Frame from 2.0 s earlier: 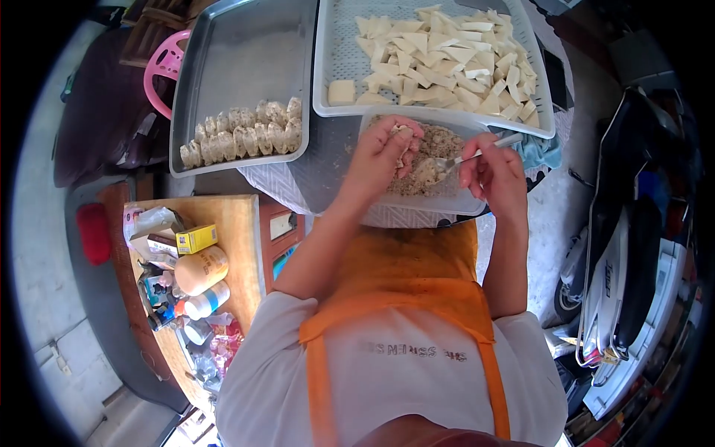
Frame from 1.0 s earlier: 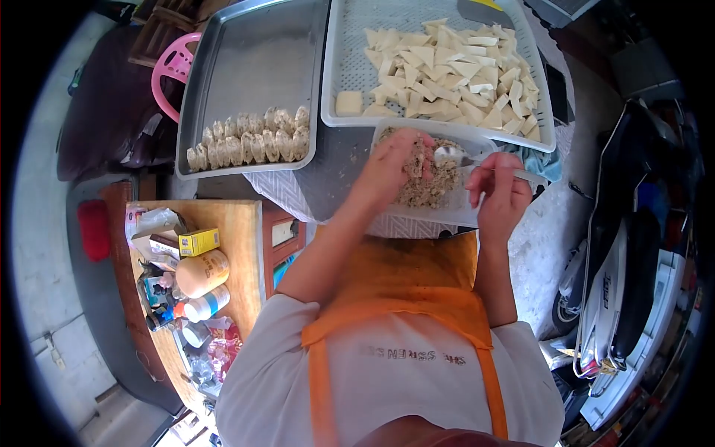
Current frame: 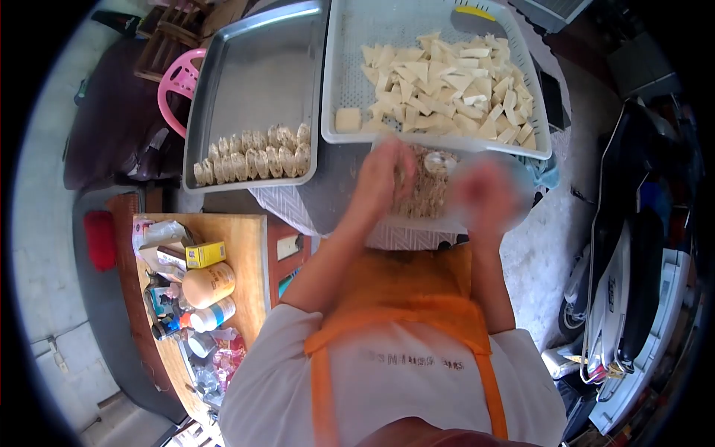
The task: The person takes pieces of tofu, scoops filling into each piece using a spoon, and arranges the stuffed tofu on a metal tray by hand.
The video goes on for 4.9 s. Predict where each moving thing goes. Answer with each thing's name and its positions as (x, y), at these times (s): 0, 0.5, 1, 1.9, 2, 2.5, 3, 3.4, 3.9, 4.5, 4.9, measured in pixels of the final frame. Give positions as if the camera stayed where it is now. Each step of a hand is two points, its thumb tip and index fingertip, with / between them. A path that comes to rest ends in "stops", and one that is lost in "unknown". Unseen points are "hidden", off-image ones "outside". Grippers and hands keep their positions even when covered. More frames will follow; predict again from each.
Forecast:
metal spoon: (456, 171) hidden hidden (480, 182) (482, 183) (473, 188) (470, 188) (467, 189) stops
stuffed tofu piece: (399, 175) hidden hidden (421, 171) (418, 169) (401, 194) (402, 184) (408, 184) (404, 190) hidden hidden
left hand: (390, 144)/(409, 168) (404, 145)/(414, 171) (408, 145)/(407, 172) (432, 177)/(435, 158) (432, 171)/(436, 162) (405, 148)/(409, 175) (401, 148)/(410, 167) (408, 153)/(414, 163) (403, 150)/(403, 183) (401, 147)/(401, 181) (393, 145)/(403, 178)
right hand: (489, 169)/(472, 171) (479, 170)/(467, 181) (479, 173)/(468, 183) (495, 172)/(478, 182) (497, 176)/(479, 184) (467, 185)/(456, 195) (464, 185)/(454, 195) (460, 184)/(452, 192) (456, 183)/(450, 191) (455, 187)/(450, 200) (452, 185)/(448, 193)

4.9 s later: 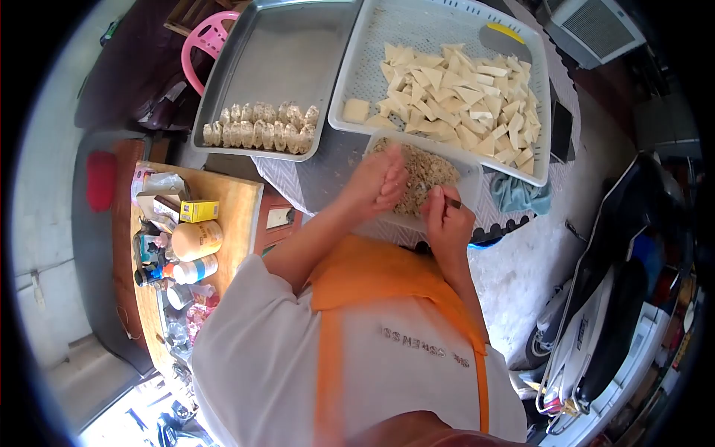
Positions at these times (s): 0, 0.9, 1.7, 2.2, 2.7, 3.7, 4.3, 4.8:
stuffed tofu piece: hidden (407, 162) (395, 168) (385, 164) (384, 170) (388, 170) (397, 172) (396, 177)
left hand: (389, 143)/(392, 175) (405, 140)/(422, 149) (395, 137)/(410, 152) (397, 132)/(391, 153) (387, 134)/(393, 154) (398, 142)/(403, 164) (399, 143)/(417, 164) (403, 156)/(412, 171)
right hand: (436, 190)/(432, 197) (439, 187)/(439, 191) (436, 189)/(436, 193) (438, 187)/(433, 192) (453, 190)/(442, 195) (451, 187)/(441, 196) stops

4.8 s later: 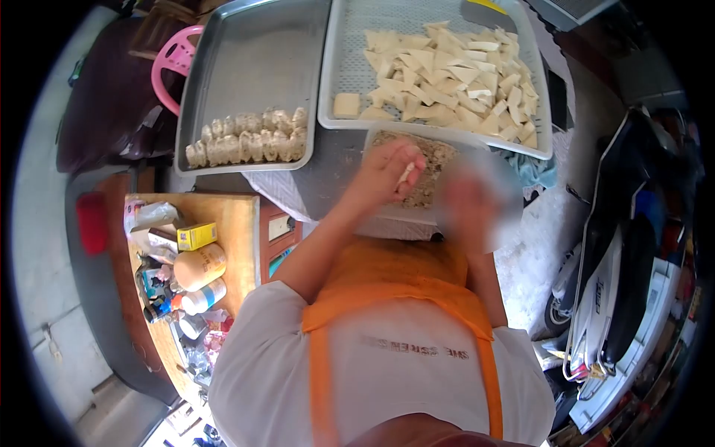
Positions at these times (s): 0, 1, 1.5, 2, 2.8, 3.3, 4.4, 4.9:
metal spoon: hidden hidden hidden hidden hidden hidden (446, 162) (490, 184)
stuffed tofu piece: (407, 173) (286, 123) (292, 154) stops
stuffed tofu piece: hidden hidden hidden hidden (365, 102) (433, 157) (407, 152) (437, 161)
left hand: (409, 149)/(422, 164) (289, 126)/(291, 110) (301, 126)/(300, 121) (382, 113)/(377, 98) (367, 102)/(380, 85) (435, 159)/(449, 139) (406, 156)/(425, 140) (433, 172)/(458, 154)
right hand: (461, 178)/(457, 180) (450, 193)/(458, 173) (448, 196)/(450, 176) (463, 182)/(458, 187) (458, 181)/(458, 179) (469, 211)/(465, 211) (446, 158)/(431, 160) (483, 176)/(471, 180)

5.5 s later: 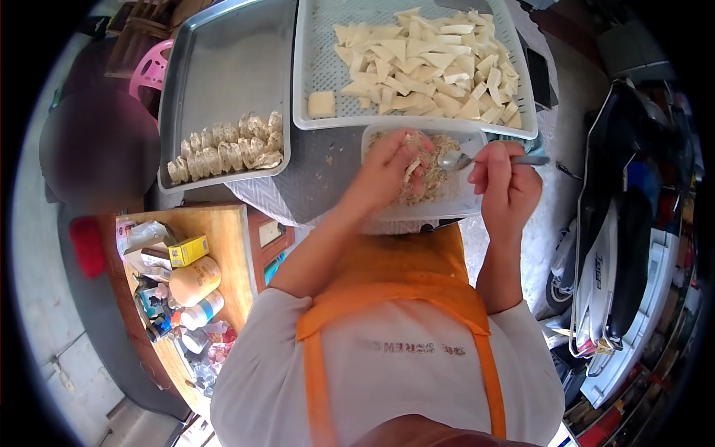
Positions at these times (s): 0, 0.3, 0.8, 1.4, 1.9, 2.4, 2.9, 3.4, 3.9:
metal spoon: (485, 161) (472, 170) (442, 168) (441, 170) (465, 171) (466, 171) (465, 172) (466, 164) (477, 171)
stuffed tofu piece: (414, 160) (407, 148) (404, 144) (407, 142) (411, 160) (417, 163) (414, 161) (418, 158) hidden
left hand: (418, 151)/(427, 148) (419, 145)/(427, 143) (384, 118)/(421, 134) (382, 116)/(420, 133) (411, 138)/(412, 166) (417, 138)/(430, 162) (416, 131)/(429, 155) (409, 125)/(432, 146) (388, 123)/(405, 157)
right hand: (491, 151)/(480, 161) (490, 161)/(476, 167) (446, 161)/(435, 166) (457, 161)/(441, 166) (462, 165)/(453, 178) (461, 165)/(454, 170) (464, 167)/(457, 171) (485, 161)/(468, 161) (490, 165)/(476, 168)

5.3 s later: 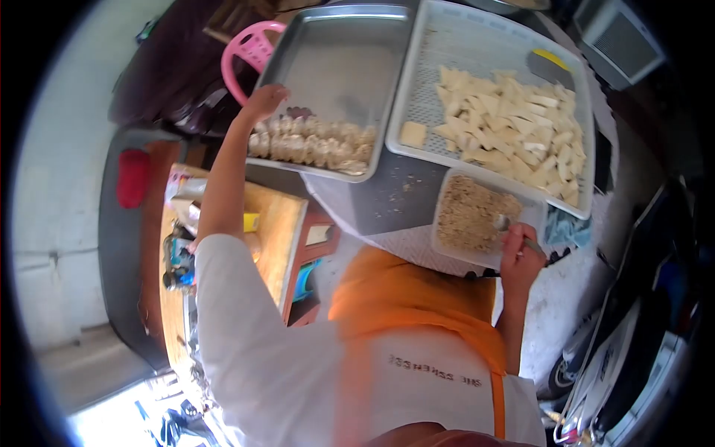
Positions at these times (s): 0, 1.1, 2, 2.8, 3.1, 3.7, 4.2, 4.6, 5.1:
metal spoon: (516, 235) (517, 236) (525, 232) (496, 239) (515, 221) (508, 220) (513, 224) (546, 238) (535, 231)
stuffed tofu piece: hidden hidden (437, 108) (484, 197) (476, 194) (470, 188) (491, 203) (484, 205) (482, 203)
left hand: (285, 92)/(285, 96) (417, 105)/(424, 98) (438, 117)/(446, 108) (480, 196)/(504, 178) (472, 196)/(494, 178) (467, 196)/(489, 184) (494, 214)/(508, 199) (487, 200)/(499, 198) (490, 203)/(498, 203)
right hand: (517, 229)/(511, 231) (515, 230)/(513, 231) (527, 228)/(519, 231) (491, 236)/(495, 228) (521, 223)/(512, 221) (516, 213)/(501, 218) (505, 214)/(503, 213) (553, 230)/(541, 237) (555, 233)/(541, 231)

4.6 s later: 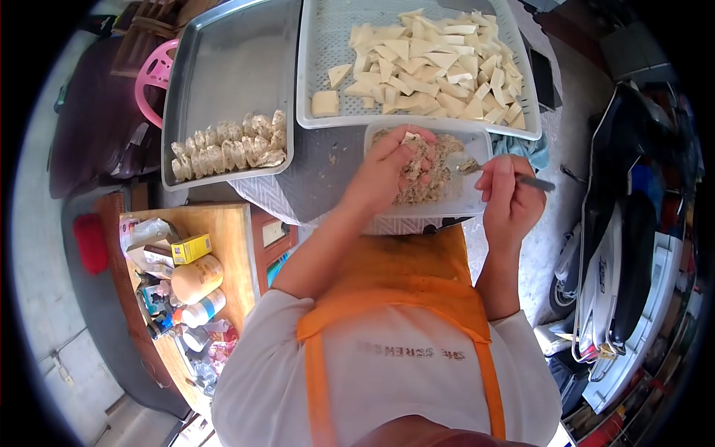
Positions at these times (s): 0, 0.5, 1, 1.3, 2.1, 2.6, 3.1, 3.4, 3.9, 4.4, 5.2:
metal spoon: (494, 172) (481, 166) (457, 160) (455, 171) (472, 170) hidden hidden hidden (465, 175) (478, 165) (470, 174)
stuffed tofu piece: (414, 154) (412, 153) (405, 154) (408, 149) (418, 153) (417, 164) (417, 176) (418, 170) (419, 160) (420, 150) hidden
left hand: (417, 148)/(429, 141) (421, 150)/(430, 148) (393, 125)/(419, 138) (391, 119)/(416, 128) (430, 147)/(432, 154) (423, 158)/(411, 177) (430, 160)/(431, 170) (412, 143)/(419, 168) (408, 133)/(412, 164) (432, 159)/(431, 137) (409, 133)/(411, 167)
right hand: (500, 161)/(488, 172) (505, 163)/(488, 164) (481, 154)/(462, 156) (474, 159)/(457, 165) (474, 166)/(463, 173) (474, 173)/(465, 177) (486, 175)/(476, 180) (474, 174)/(468, 177) (480, 175)/(470, 178) (504, 160)/(485, 163) (478, 168)/(463, 174)

